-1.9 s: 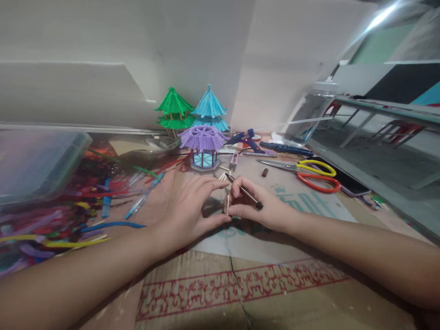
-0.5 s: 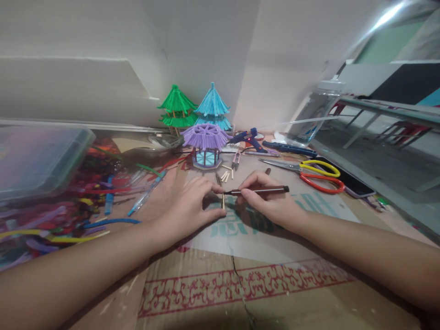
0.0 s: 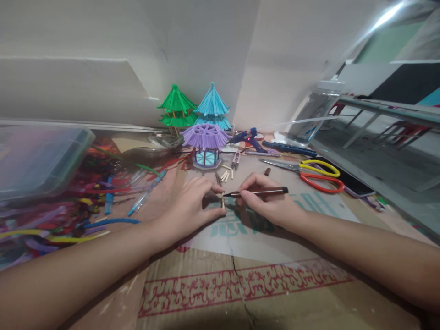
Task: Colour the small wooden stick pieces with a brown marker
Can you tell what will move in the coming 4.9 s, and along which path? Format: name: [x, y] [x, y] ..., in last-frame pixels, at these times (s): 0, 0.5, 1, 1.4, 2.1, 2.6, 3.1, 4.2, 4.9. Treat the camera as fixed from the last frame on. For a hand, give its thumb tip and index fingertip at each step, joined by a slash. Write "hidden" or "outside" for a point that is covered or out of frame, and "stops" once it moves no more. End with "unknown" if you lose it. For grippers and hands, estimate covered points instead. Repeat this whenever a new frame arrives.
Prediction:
brown marker: [256, 192] [256, 195] [254, 194] [252, 199] [252, 195] [252, 202] [250, 194] [250, 189] [247, 191]
left hand: [225, 210]/[222, 196] [225, 210]/[222, 195] [226, 212]/[221, 197] [225, 211]/[220, 198] [224, 210]/[220, 198] [223, 210]/[219, 198] [225, 211]/[220, 200] [214, 221]/[220, 213] [215, 220]/[220, 214]
right hand: [239, 195]/[242, 196] [237, 199]/[243, 199] [237, 197]/[240, 197] [235, 203]/[240, 203] [236, 197]/[238, 198] [236, 205]/[240, 207] [235, 198]/[237, 199] [234, 195]/[233, 192] [232, 198]/[232, 196]

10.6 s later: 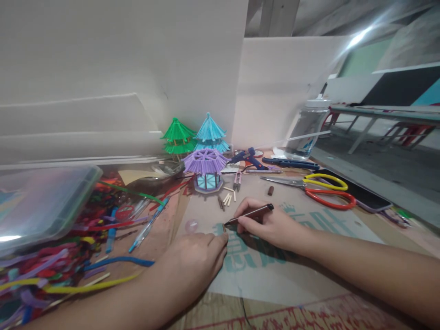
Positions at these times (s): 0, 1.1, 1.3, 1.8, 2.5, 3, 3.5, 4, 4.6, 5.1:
left hand: [217, 250]/[223, 251] [218, 247]/[228, 245] [220, 247]/[224, 234] [223, 244]/[224, 220] [224, 243]/[230, 239] [225, 244]/[230, 240] [225, 243]/[231, 239] [221, 241]/[225, 221] [224, 241]/[226, 226] [224, 241]/[229, 231]

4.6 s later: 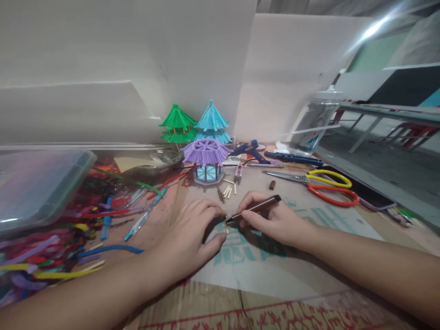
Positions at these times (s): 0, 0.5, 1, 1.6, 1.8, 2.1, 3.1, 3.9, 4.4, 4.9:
left hand: [223, 233]/[226, 218] [223, 234]/[228, 224] [223, 235]/[227, 225] [224, 233]/[227, 225] [224, 233]/[227, 225] [223, 233]/[226, 225] [221, 233]/[223, 226] stops
right hand: [240, 214]/[240, 216] [238, 217]/[240, 218] [238, 220]/[241, 220] [237, 222]/[241, 221] [237, 218]/[242, 219] [236, 217]/[242, 217] [237, 217]/[239, 218] [237, 222]/[240, 221] stops

